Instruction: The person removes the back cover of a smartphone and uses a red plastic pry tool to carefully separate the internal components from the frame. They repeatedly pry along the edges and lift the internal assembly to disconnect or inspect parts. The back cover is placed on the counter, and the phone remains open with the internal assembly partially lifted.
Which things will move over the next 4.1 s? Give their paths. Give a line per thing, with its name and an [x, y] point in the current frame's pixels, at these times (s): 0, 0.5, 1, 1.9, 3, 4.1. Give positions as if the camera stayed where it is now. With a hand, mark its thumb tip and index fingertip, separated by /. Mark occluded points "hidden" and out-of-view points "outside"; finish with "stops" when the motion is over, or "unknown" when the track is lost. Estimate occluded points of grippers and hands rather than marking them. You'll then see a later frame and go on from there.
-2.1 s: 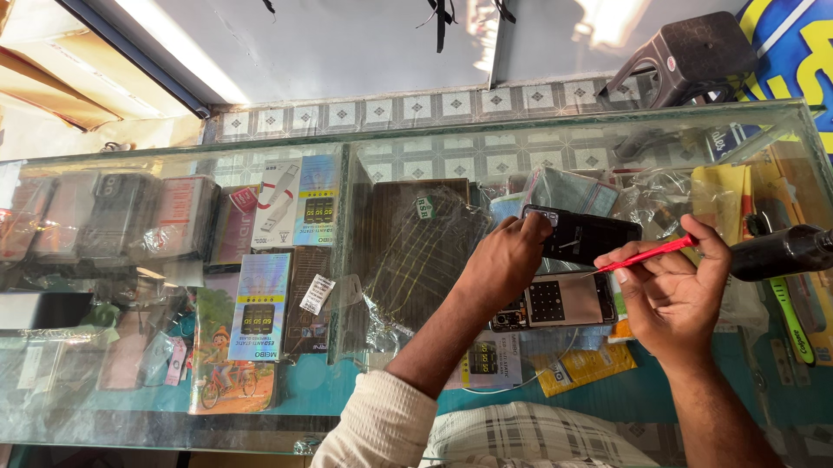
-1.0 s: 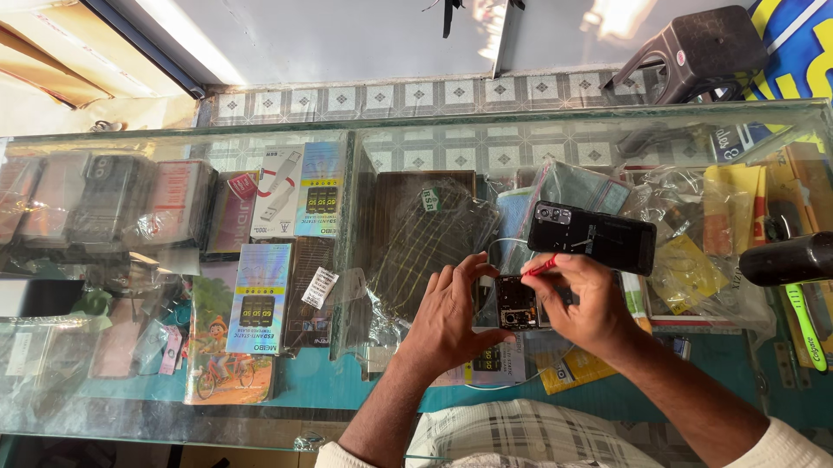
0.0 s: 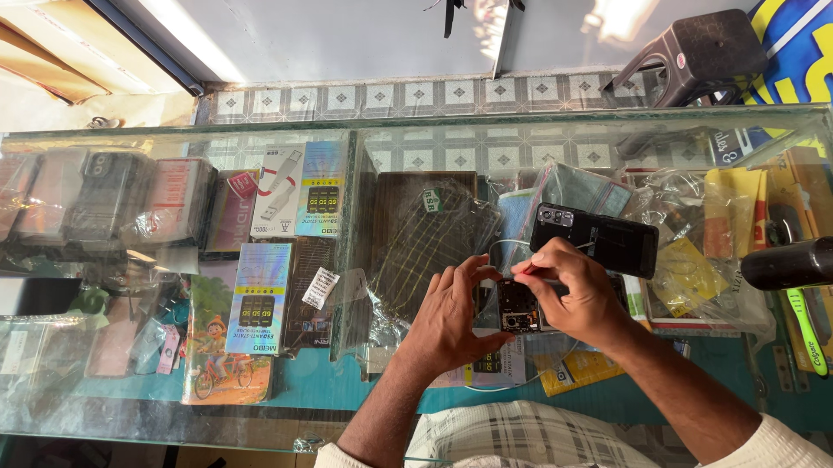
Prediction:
red precision screwdriver: [531, 269] [524, 274] [528, 266] [536, 260] [509, 282] [559, 244]
right hand: [495, 268]/[506, 233] [498, 287]/[507, 247] [508, 267]/[513, 226] [507, 265]/[518, 212] [504, 286]/[512, 269] [556, 256]/[564, 242]

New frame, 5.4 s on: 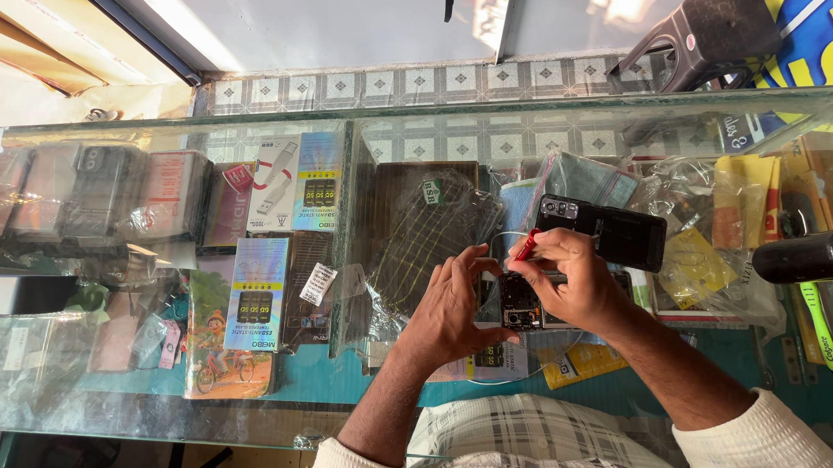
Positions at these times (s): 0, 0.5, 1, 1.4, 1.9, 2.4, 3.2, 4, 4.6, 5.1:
red precision screwdriver: [527, 248] [519, 316] [557, 222] [542, 244] [522, 256] [516, 262] [516, 260] [515, 261] stops
right hand: [499, 260]/[520, 215] [483, 294]/[477, 272] [533, 240]/[521, 227] [517, 253]/[536, 216] [498, 264]/[519, 219] [495, 268]/[498, 231] [498, 270]/[507, 227] [497, 279]/[493, 248] [490, 266]/[502, 220] [493, 278]/[500, 237]

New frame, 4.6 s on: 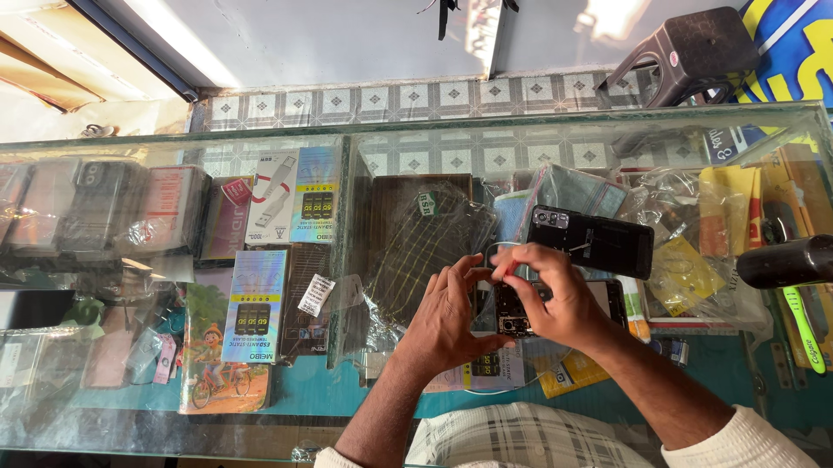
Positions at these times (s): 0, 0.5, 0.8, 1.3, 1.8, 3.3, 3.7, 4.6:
red precision screwdriver: [508, 272] [509, 277] [520, 264] [505, 278] [489, 289] [570, 235] [582, 256] [525, 328]
right hand: [485, 275]/[495, 230] [488, 287]/[494, 247] [500, 269]/[507, 220] [493, 285]/[500, 276] [486, 294]/[487, 276] [564, 241]/[568, 223] [563, 278]/[552, 271] [521, 344]/[534, 321]

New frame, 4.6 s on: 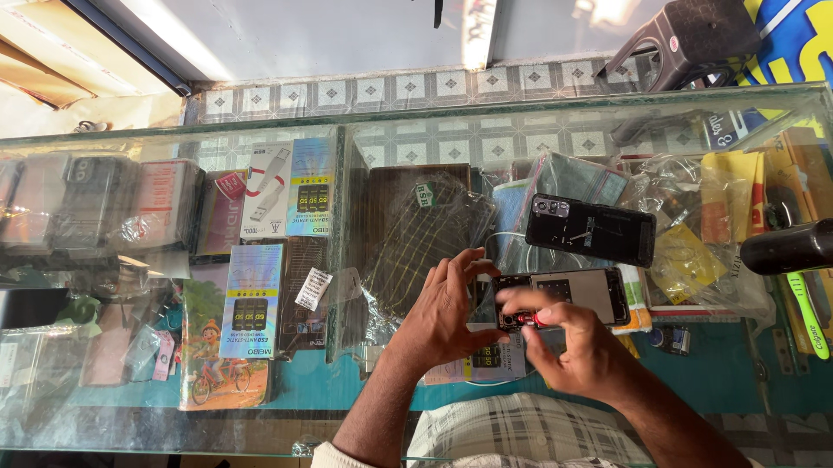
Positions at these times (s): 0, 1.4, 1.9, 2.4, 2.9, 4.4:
red precision screwdriver: [526, 319] [541, 314] hidden hidden hidden [650, 259]
left hand: [503, 342]/[482, 255] [505, 344]/[484, 259] [503, 344]/[485, 259] [505, 344]/[488, 261] [504, 344]/[486, 260] [516, 314]/[511, 313]
right hand: [521, 334]/[535, 311] [514, 327]/[536, 291] [530, 327]/[539, 314] [542, 320]/[525, 309] [535, 318]/[550, 310] [675, 245]/[666, 251]

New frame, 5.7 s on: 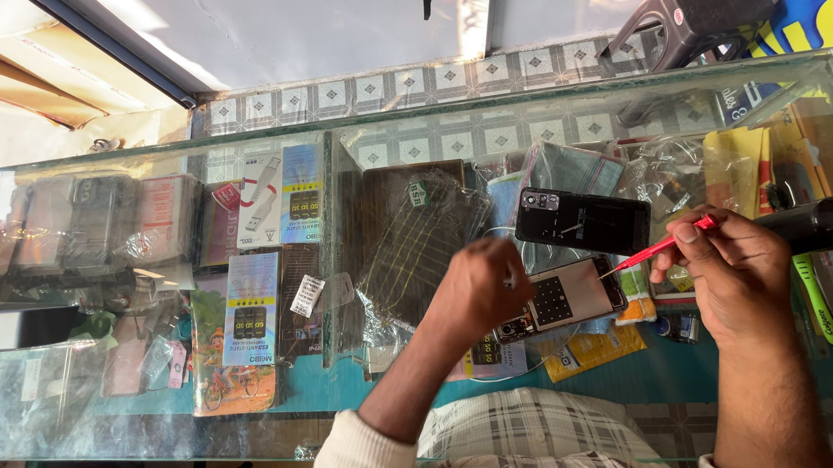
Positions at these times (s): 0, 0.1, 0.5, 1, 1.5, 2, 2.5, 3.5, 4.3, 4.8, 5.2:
red precision screwdriver: [656, 248] [657, 247] [646, 243] [549, 363] [564, 329] [549, 353] [541, 332] [544, 329] [533, 342] [526, 380] [539, 386]
left hand: [518, 278]/[514, 277] [522, 252]/[519, 241] [521, 230]/[526, 215] [511, 372]/[480, 272] [513, 351]/[490, 269] [513, 345]/[495, 269] [521, 347]/[491, 268] [518, 345]/[491, 266] [511, 345]/[492, 268] [515, 343]/[493, 268] [513, 341]/[508, 311]
right hand: [682, 230]/[672, 237] [684, 230]/[673, 235] [665, 240]/[659, 234] [546, 380]/[562, 360] [549, 342]/[588, 328] [539, 357]/[559, 357] [524, 351]/[537, 334] [523, 345]/[541, 328] [535, 353]/[536, 341] [524, 357]/[515, 335] [535, 348]/[537, 335]

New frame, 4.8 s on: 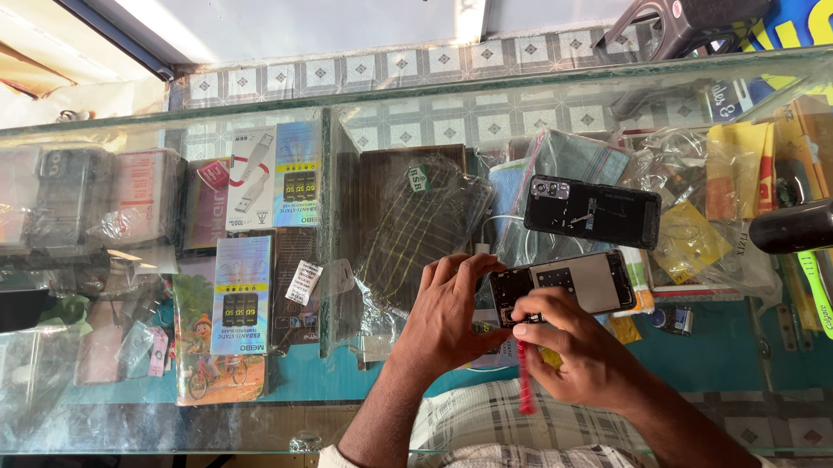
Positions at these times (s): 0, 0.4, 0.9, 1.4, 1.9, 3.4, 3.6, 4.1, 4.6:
red precision screwdriver: [525, 371] [535, 376] [572, 374] [565, 377] [563, 382] [524, 314] [521, 322] [512, 337] [515, 321]
left hand: [512, 333]/[494, 257] [511, 331]/[506, 301] [499, 332]/[497, 323] [536, 238]/[534, 230] [483, 242]/[500, 220] [508, 335]/[472, 256] [508, 336]/[474, 255] [497, 336]/[476, 256] [501, 336]/[474, 258]
right hand: [521, 348]/[516, 325] [532, 338]/[534, 326] [562, 365]/[566, 353] [556, 359]/[559, 353] [587, 383]/[546, 362] [515, 335]/[532, 304] [513, 338]/[523, 314] [516, 343]/[510, 338] [504, 341]/[510, 318]

